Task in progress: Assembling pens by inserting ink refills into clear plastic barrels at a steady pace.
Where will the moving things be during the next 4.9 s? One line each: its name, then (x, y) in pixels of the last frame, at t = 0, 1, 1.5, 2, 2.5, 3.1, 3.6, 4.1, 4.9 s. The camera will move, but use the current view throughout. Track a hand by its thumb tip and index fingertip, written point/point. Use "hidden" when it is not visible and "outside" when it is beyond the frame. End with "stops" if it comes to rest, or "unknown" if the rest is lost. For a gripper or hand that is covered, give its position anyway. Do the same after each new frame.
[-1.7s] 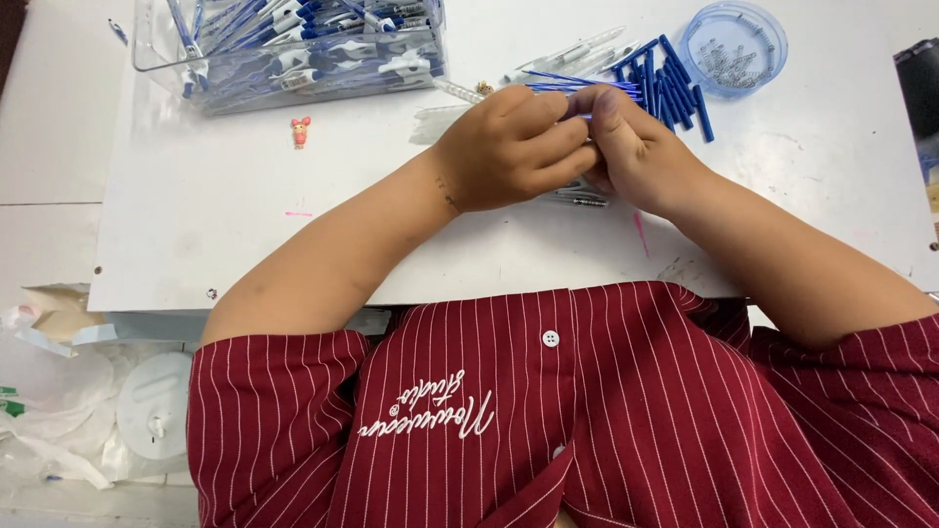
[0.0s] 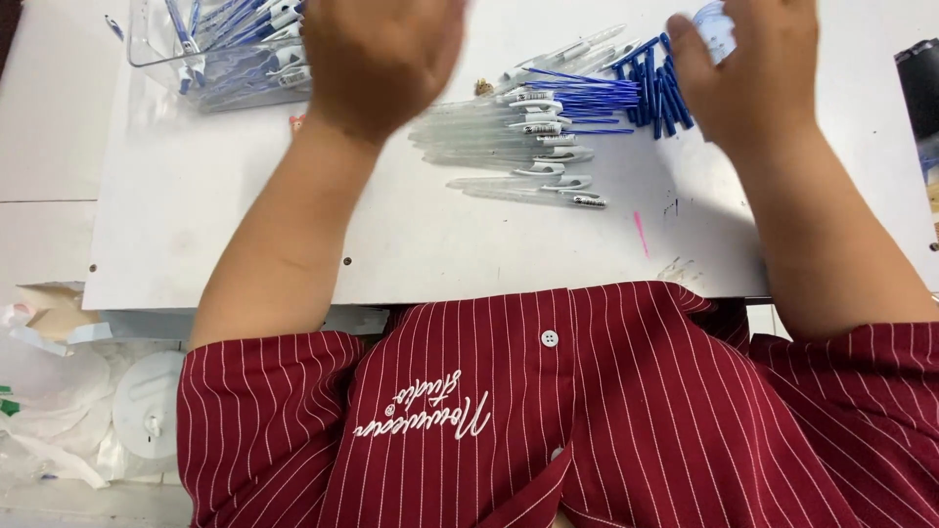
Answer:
clear pen barrel with white clip: hidden (549, 111) (507, 115) (498, 118) (476, 83) (467, 82) (464, 81) (477, 86) (465, 81)
dark blue pen plunger: hidden (599, 170) (589, 122) (582, 130) (630, 63) hidden hidden hidden hidden
left hand: outside/(447, 38) (572, 116)/(586, 125) (576, 119)/(560, 97) (579, 122)/(544, 129) (511, 70)/(577, 54) (504, 72)/(561, 64) (503, 64)/(558, 60) (526, 85)/(573, 82) (515, 63)/(563, 54)
right hand: (676, 20)/(705, 13) (600, 115)/(577, 92) (591, 117)/(601, 122) (592, 123)/(606, 139) (664, 43)/(660, 74) (624, 98)/(651, 79) (641, 60)/(643, 63) (602, 100)/(605, 94) (689, 46)/(681, 68)

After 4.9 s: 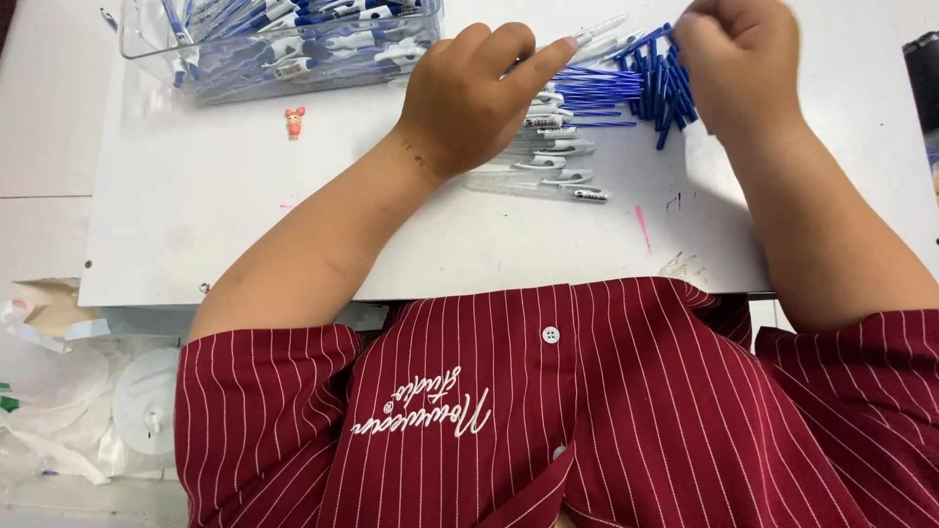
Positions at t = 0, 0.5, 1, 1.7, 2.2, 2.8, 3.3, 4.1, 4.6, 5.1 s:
clear pen barrel with white clip: (467, 72) (493, 73) (508, 63) hidden hidden hidden hidden hidden hidden hidden
clear pen barrel with white clip: hidden hidden hidden hidden hidden hidden (449, 22) (501, 101) (462, 51) (492, 65)
dark blue pen plunger: hidden hidden hidden hidden hidden hidden (521, 25) (591, 112) (685, 27) hidden
left hand: (517, 53)/(567, 44) (567, 85)/(600, 91) (585, 108)/(587, 122) (561, 77)/(558, 17) (460, 8)/(395, 32) (462, 34)/(407, 17) (531, 28)/(496, 39) (557, 89)/(569, 97) (494, 38)/(529, 45) (543, 68)/(570, 79)
right hand: (696, 36)/(688, 59) (630, 40)/(603, 81) (611, 69)/(614, 146) outside/(745, 48) outside/(753, 52) outside/(734, 41) (641, 52)/(643, 33) (604, 103)/(607, 111) (717, 38)/(731, 67) (606, 110)/(628, 79)

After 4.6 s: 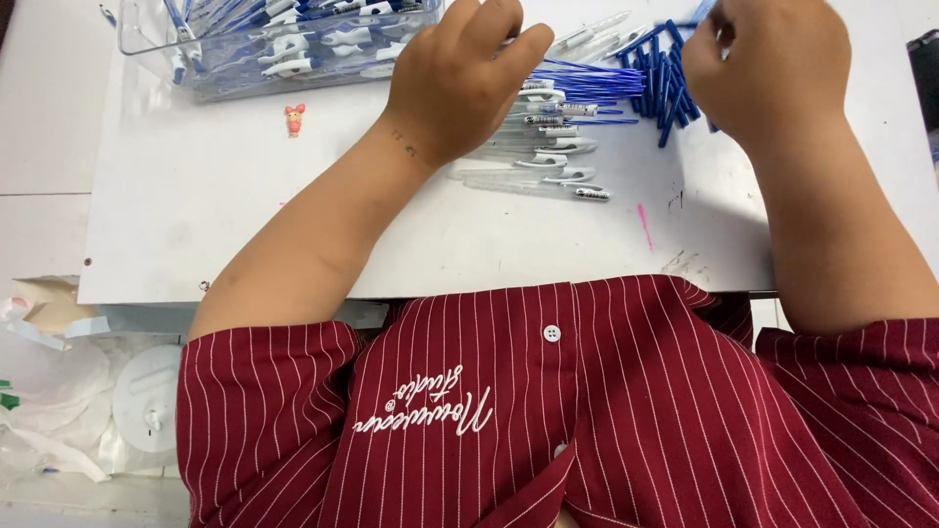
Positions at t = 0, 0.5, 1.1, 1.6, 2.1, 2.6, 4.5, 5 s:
clear pen barrel with white clip: (462, 48) (492, 63) (465, 49) (446, 28) (501, 71) (510, 51) (453, 128) (453, 128)
left hand: (495, 36)/(530, 43) (544, 66)/(571, 77) (544, 52)/(564, 63) (489, 10)/(517, 28) (597, 112)/(594, 130) (590, 115)/(581, 129) unknown
right hand: (719, 36)/(732, 65) (606, 109)/(629, 77) (601, 80)/(608, 81) (627, 70)/(634, 65) (621, 74)/(600, 150) (624, 62)/(596, 150) (716, 19)/(743, 41) (708, 18)/(746, 51)

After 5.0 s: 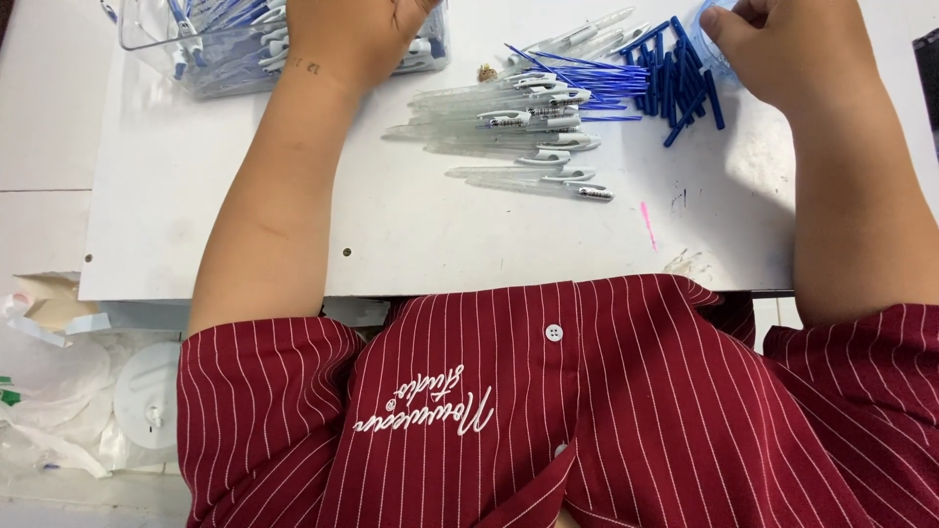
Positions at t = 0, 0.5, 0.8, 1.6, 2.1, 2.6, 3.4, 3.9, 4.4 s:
clear pen barrel with white clip: hidden hidden (467, 98) (507, 84) (485, 84) (444, 48) (449, 37) (485, 82) (502, 59)
dark blue pen plunger: hidden hidden hidden (602, 82) (622, 65) hidden hidden hidden hidden
thin blue ink refill: hidden hidden hidden hidden hidden (536, 29) (596, 32) hidden hidden
right hand: (713, 14)/(751, 48) (651, 34)/outside (555, 144)/(547, 118) (617, 84)/(610, 76) (644, 62)/(638, 79) (703, 50)/(716, 73) (663, 36)/(664, 44) (622, 56)/(591, 97) (619, 66)/(606, 140)

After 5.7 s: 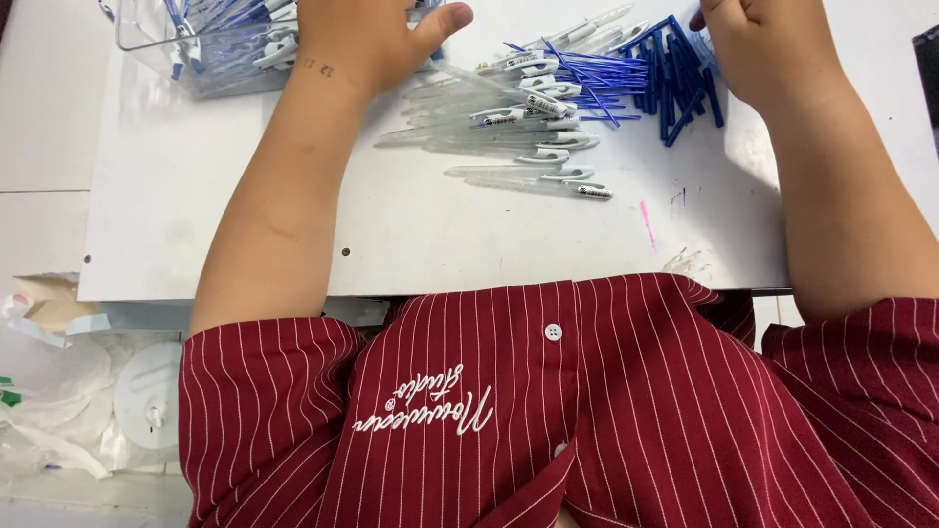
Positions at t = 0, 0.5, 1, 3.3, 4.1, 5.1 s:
clear pen barrel with white clip: hidden hidden hidden (447, 29) (466, 47) (505, 48)
thin blue ink refill: hidden hidden hidden (533, 13) (599, 39) (583, 76)
right hand: outside/(703, 32) outside/(768, 13) (627, 63)/(642, 33) (748, 40)/(769, 45) (659, 43)/(655, 42) (639, 55)/(582, 136)

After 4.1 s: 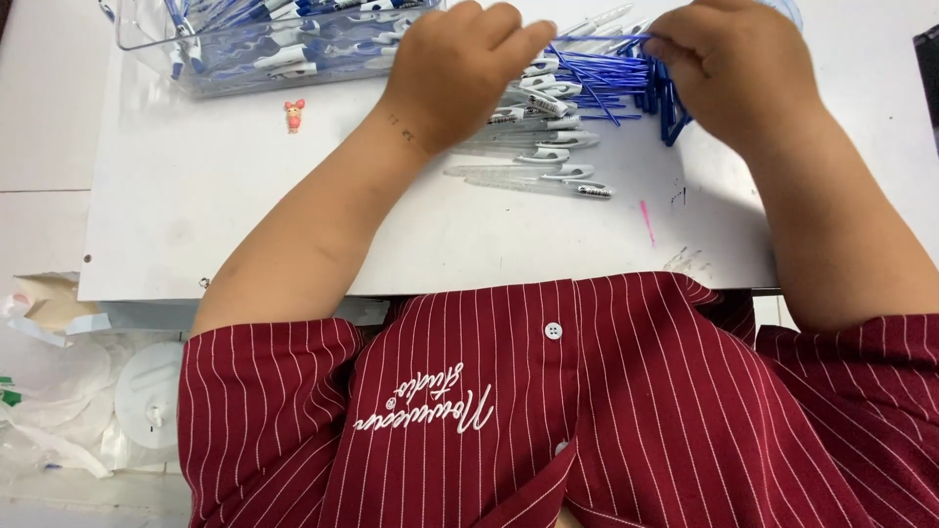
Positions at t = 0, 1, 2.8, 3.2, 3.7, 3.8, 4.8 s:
clear pen barrel with white clip: (467, 44) (507, 45) (433, 133) stops
thin blue ink refill: (602, 37) (588, 74) stops
left hand: (490, 36)/(537, 36) (612, 117)/(596, 113) unknown
right hand: (660, 41)/(656, 41) (641, 53)/(583, 135) (689, 11)/(706, 12) (685, 17)/outside (600, 109)/(606, 92) (614, 100)/(614, 95) (610, 95)/(618, 98)

